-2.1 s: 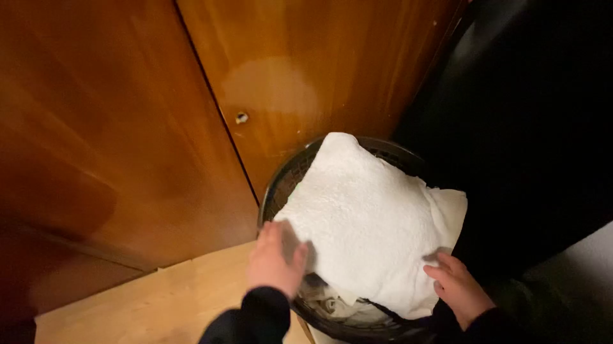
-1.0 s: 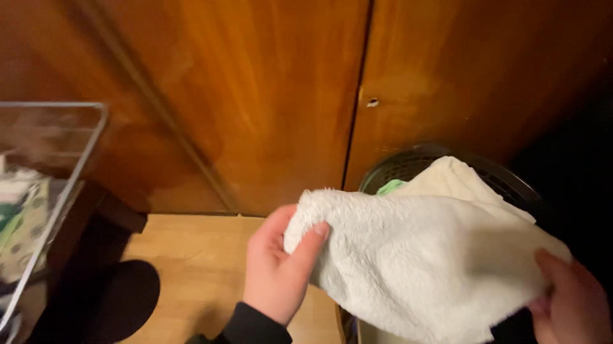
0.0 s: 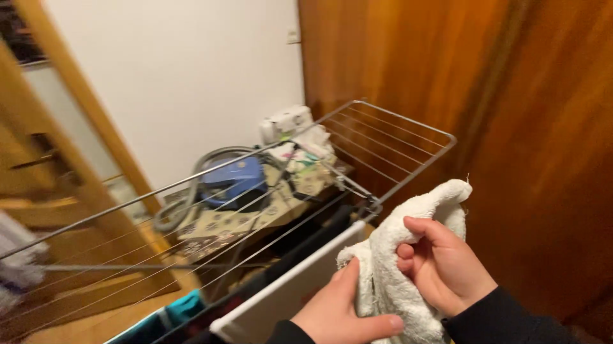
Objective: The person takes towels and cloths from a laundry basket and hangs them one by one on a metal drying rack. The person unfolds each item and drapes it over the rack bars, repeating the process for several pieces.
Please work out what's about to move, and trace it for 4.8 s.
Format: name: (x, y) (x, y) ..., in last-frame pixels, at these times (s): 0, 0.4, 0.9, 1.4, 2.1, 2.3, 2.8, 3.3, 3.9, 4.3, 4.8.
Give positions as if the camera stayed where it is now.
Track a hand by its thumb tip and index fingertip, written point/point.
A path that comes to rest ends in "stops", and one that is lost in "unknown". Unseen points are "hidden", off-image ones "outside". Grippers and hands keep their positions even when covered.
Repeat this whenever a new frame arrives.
fluffy white towel: (402, 263) (280, 227) (251, 231) (254, 211) (280, 202) (270, 209) (258, 144) (279, 207) (280, 260) (274, 264) (292, 274)
left hand: (398, 323)/(379, 268) (263, 236)/(229, 207) (223, 234)/(219, 219) (168, 261)/(178, 255) (148, 267)/(163, 247) (124, 240)/(146, 217) (92, 116)/(106, 82) (166, 240)/(180, 235) (251, 275)/(252, 280) (246, 276)/(242, 305) (264, 299)/(259, 322)
right hand: (404, 220)/(414, 228) (292, 161)/(299, 170) (234, 179)/(236, 187) (278, 121)/(279, 125) (334, 98)/(344, 111) (319, 124)/(336, 135) (332, 18)/(334, 26) (327, 139)/(331, 148) (309, 262)/(307, 247) (294, 252)/(308, 262) (298, 256)/(312, 264)

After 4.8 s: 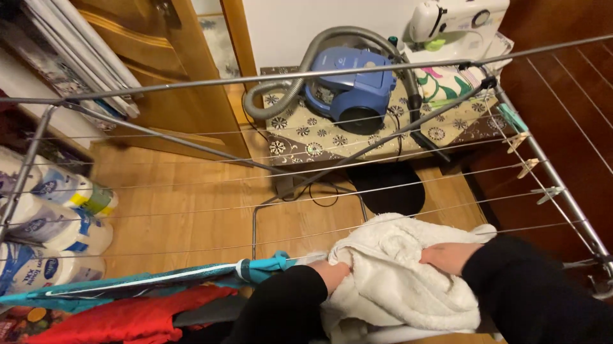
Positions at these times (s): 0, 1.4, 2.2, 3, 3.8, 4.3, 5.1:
fluffy white towel: (397, 272) (397, 283) (378, 264) (407, 256) (417, 226) (399, 193) (370, 241)
left hand: (346, 267)/(328, 278) (347, 277)/(371, 243) (331, 260)/(334, 254) (309, 262)/(308, 257) (240, 246)/(232, 262) (313, 195)/(297, 172) (330, 282)/(324, 264)
right hand: (415, 254)/(421, 261) (431, 268)/(417, 261) (402, 262)/(394, 241) (496, 241)/(497, 255) (590, 192)/(569, 194) (557, 203)/(548, 193) (429, 246)/(434, 256)

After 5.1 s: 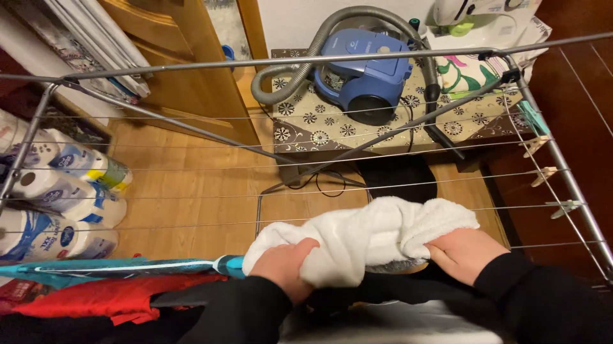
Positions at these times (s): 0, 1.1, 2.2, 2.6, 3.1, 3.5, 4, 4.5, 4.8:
fluffy white towel: (364, 237) (368, 249) (365, 252) (350, 248) (346, 246) (338, 268) stops
metal drying rack: (292, 164) (292, 164) (292, 164) (292, 164) (292, 164) (292, 164) (281, 180) (289, 197) (294, 210)
left hand: (316, 276)/(313, 256) (296, 257)/(257, 233) (193, 248)/(195, 233) (176, 251)/(174, 248) (173, 251)/(174, 244) outside/(239, 331) outside/(219, 340) outside outside
right hand: (426, 248)/(431, 258) (428, 257)/(460, 251) (521, 211)/(511, 210) (520, 229)/(515, 202) (505, 228)/(507, 214) (443, 315)/(445, 309) (464, 331)/(499, 341) (469, 338)/outside outside

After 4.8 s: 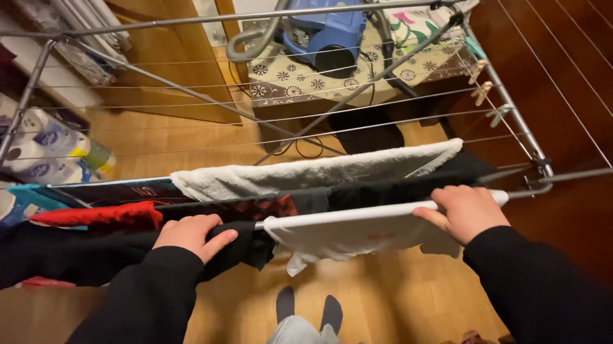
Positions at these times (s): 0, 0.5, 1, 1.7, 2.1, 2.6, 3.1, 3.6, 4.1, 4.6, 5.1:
metal drying rack: (268, 113) (263, 116) (282, 113) stops
left hand: (234, 234)/(218, 235) (241, 236)/(232, 217) (284, 250)/(286, 206) outside outside outside outside outside outside outside (407, 172)/(432, 163)
right hand: (416, 211)/(447, 215) (432, 222)/(441, 198) (467, 323)/(472, 309) outside outside outside outside outside outside outside outside

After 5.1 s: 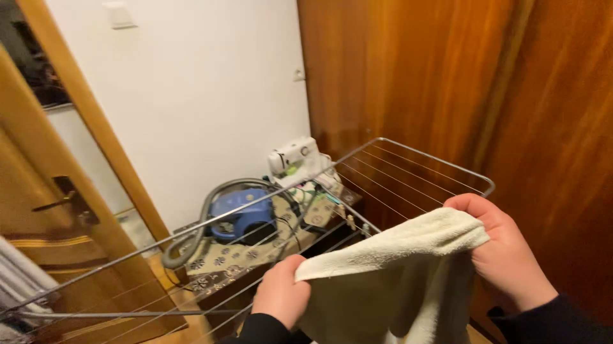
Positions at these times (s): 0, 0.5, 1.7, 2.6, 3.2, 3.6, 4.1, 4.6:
cream hand towel: (393, 277) (308, 221) (294, 260) (322, 232) (297, 221) (283, 242) (295, 278) (295, 290)
left hand: (297, 286)/(312, 274) (182, 259)/(193, 245) (292, 264)/(294, 262) (286, 257)/(279, 254) (250, 228)/(262, 220) (256, 229)/(261, 220) (282, 309)/(286, 299) (275, 299)/(261, 307)
right hand: (446, 234)/(440, 220) (393, 160)/(378, 145) (309, 292)/(290, 274) (389, 205)/(371, 197) (350, 208)/(348, 184) (321, 271)/(313, 262) (318, 275)/(332, 281) (319, 273)/(323, 272)

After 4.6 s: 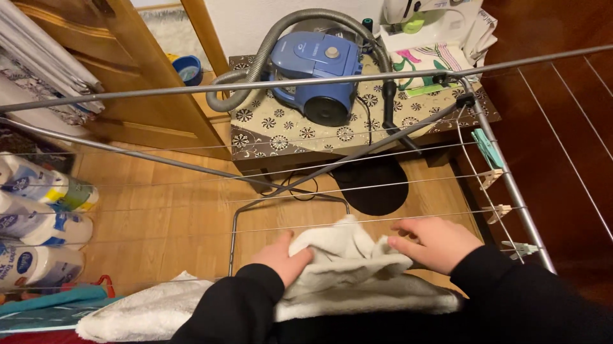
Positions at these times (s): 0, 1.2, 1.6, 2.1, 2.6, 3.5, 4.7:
cream hand towel: (345, 258) (382, 257) (385, 259) (387, 255) (374, 263) (375, 278) hidden
left hand: (311, 250)/(292, 233) (261, 251)/(261, 258) (260, 248)/(263, 253) (258, 247)/(258, 249) (264, 260)/(263, 257) outside outside
right hand: (390, 241)/(395, 232) (510, 235)/(495, 227) (501, 244)/(494, 216) (515, 239)/(502, 233) (505, 240)/(497, 230) outside outside

